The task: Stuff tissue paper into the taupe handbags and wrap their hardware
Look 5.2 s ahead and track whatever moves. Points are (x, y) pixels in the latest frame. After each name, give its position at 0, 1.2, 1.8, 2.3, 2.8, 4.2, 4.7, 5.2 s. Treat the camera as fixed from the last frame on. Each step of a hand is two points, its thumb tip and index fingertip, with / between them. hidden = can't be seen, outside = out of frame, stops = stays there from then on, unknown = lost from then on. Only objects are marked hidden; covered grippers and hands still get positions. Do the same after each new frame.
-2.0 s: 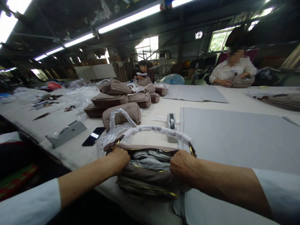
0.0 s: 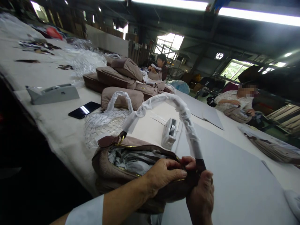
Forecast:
taupe handbag with wrapped handle: (145, 175) (141, 176) (134, 169) (135, 173) (159, 161) hidden (170, 108) (170, 108)
crumpled tissue paper stuffing: (136, 160) (123, 145) hidden hidden hidden hidden hidden hidden
left hand: (190, 176)/(186, 173) (150, 166)/(147, 170) (123, 145)/(124, 148) (109, 118)/(106, 122) (132, 147)/(133, 138) unknown
right hand: (208, 173)/(189, 172) (184, 165)/(181, 167) (171, 171)/(167, 171) (175, 173)/(171, 174) (170, 197)/(165, 176) (226, 141)/(224, 138) unknown

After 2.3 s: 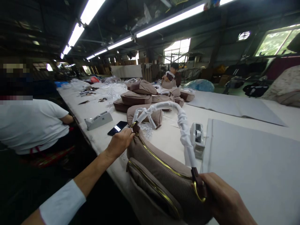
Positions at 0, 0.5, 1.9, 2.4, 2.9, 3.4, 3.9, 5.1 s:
taupe handbag with wrapped handle: (162, 181) (186, 171) hidden (191, 112) stops
taupe handbag with wrapped handle: hidden hidden hidden hidden hidden (178, 224) outside (142, 170)
coiled dark brown strap: hidden hidden hidden hidden hidden (190, 164) (191, 169) (151, 142)
large sheet of tissue paper: (253, 169) (253, 169) (253, 169) (253, 169) (253, 169) (253, 169) (253, 169) outside
left hand: (134, 133)/(132, 136) (157, 157)/(156, 148) unknown
right hand: (205, 183)/(200, 184) (206, 213)/(194, 187) (280, 142)/(277, 138) unknown

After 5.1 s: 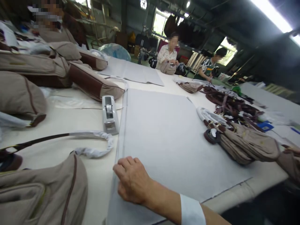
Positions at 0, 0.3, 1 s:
large sheet of tissue paper: (169, 144) (172, 141) (173, 134)
right hand: (122, 180)/(119, 171) (173, 155)/(170, 150) (153, 157)/(150, 150)

